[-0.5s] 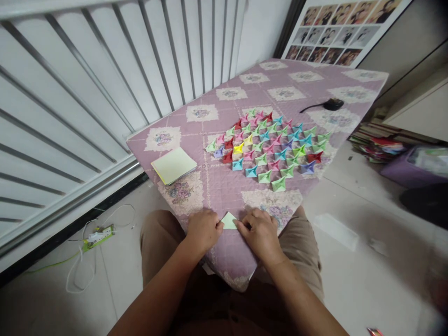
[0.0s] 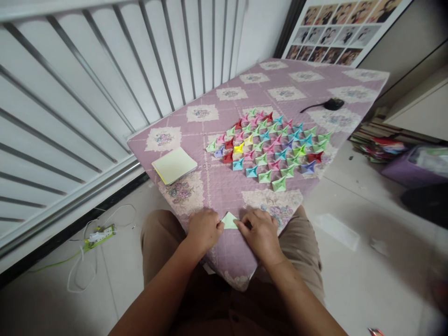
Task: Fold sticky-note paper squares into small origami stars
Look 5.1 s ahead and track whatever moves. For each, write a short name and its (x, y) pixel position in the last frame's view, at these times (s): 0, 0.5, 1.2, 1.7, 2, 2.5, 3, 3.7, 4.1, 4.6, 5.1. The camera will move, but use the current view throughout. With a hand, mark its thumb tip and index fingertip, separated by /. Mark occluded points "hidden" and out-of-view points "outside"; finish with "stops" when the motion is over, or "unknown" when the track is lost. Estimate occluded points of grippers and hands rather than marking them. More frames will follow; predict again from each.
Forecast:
left hand: (220, 222)/(216, 226) (220, 223)/(216, 226) (222, 224)/(216, 226) (220, 224)/(214, 224) (215, 223)/(215, 224) (222, 238)/(226, 228) (222, 238)/(230, 227) (222, 238)/(230, 227) (221, 238)/(230, 227) (215, 238)/(221, 229) (218, 233)/(222, 221)
right hand: (237, 220)/(244, 224) (237, 227)/(233, 224) (233, 236)/(226, 226) (232, 236)/(226, 226) (232, 237)/(226, 226) (235, 236)/(228, 226) (251, 236)/(246, 229) (230, 209)/(235, 194) (236, 201)/(236, 192) (232, 227)/(227, 220) (231, 227)/(227, 221)

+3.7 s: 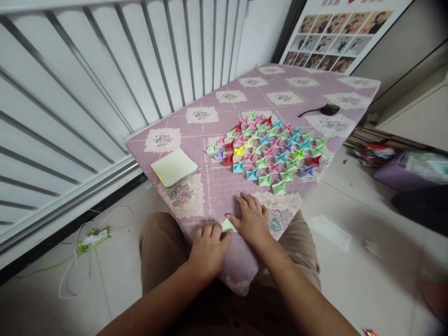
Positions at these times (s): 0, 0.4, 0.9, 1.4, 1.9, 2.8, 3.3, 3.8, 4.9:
light green folded paper square: (228, 226) (231, 225) (227, 226) (226, 227) (227, 227) (229, 224) (230, 225) (240, 222) (235, 231)
left hand: (222, 243)/(231, 231) (221, 242)/(231, 231) (216, 242)/(221, 233) (219, 237)/(222, 225) (220, 233)/(223, 228) (221, 230)/(221, 231) (225, 230)/(224, 234) (232, 233)/(227, 214) (225, 237)/(229, 229)
right hand: (230, 213)/(236, 198) (237, 204)/(237, 195) (233, 231)/(228, 224) (232, 231)/(228, 224) (232, 233)/(228, 225) (233, 231)/(229, 227) (236, 228)/(235, 231) (245, 224)/(242, 226) (238, 235)/(242, 245)

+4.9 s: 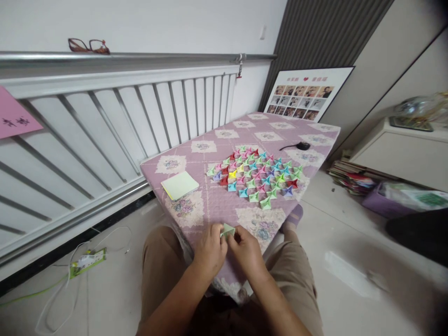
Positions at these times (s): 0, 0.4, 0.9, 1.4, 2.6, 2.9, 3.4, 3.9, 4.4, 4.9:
light green folded paper square: (227, 231) (224, 235) (223, 231) (222, 238) stops
left hand: (220, 236)/(223, 230) (217, 234)/(219, 230) (217, 235)/(218, 232) (215, 236)/(217, 232) (216, 240)/(221, 239) (215, 242)/(221, 238) (216, 251)/(224, 242) (217, 254)/(224, 244) (217, 257)/(224, 245) (217, 259)/(223, 245)
right hand: (230, 233)/(233, 242) (229, 234)/(227, 233) (226, 229)/(224, 231) (228, 234)/(223, 231) (229, 240)/(222, 234) (229, 241)/(223, 234) (227, 235)/(224, 234) (215, 226)/(218, 211) (216, 222)/(218, 208) (216, 221)/(218, 208)

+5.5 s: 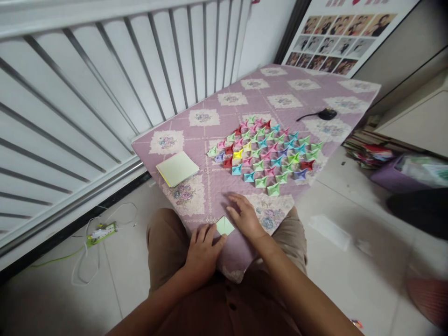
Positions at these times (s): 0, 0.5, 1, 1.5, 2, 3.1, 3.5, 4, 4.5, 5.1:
left hand: (217, 248)/(226, 236) (213, 237)/(220, 227) (220, 233)/(220, 231) (219, 229)/(219, 231) (218, 227)/(215, 227) (218, 222)/(214, 223) (218, 222)/(214, 223) (217, 222)/(214, 221) (221, 226)/(226, 222) (219, 228)/(226, 223)
right hand: (228, 207)/(226, 199) (229, 237)/(223, 228) (227, 235)/(224, 229) (229, 231)/(229, 229) (230, 226)/(232, 229) (229, 222)/(233, 227) (229, 222)/(234, 227) (229, 222)/(234, 227) (230, 222)/(234, 226) (230, 236)/(223, 226)

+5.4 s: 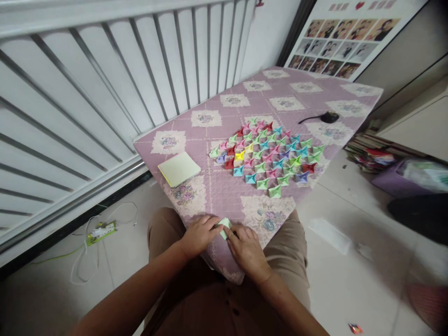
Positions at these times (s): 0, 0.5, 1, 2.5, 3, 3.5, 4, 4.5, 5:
left hand: (217, 233)/(224, 226) (213, 233)/(220, 227) (215, 232)/(220, 227) (220, 230)/(222, 228) (219, 222)/(222, 226) (219, 229)/(220, 231) (224, 225)/(223, 225) (221, 225)/(223, 226) (222, 228)/(221, 230)
right hand: (230, 238)/(223, 227) (235, 238)/(230, 228) (232, 237)/(231, 228) (236, 230)/(235, 231) (238, 226)/(236, 229) (236, 232)/(234, 234) (235, 228)/(234, 231) (235, 225)/(232, 228) (234, 229)/(234, 235)

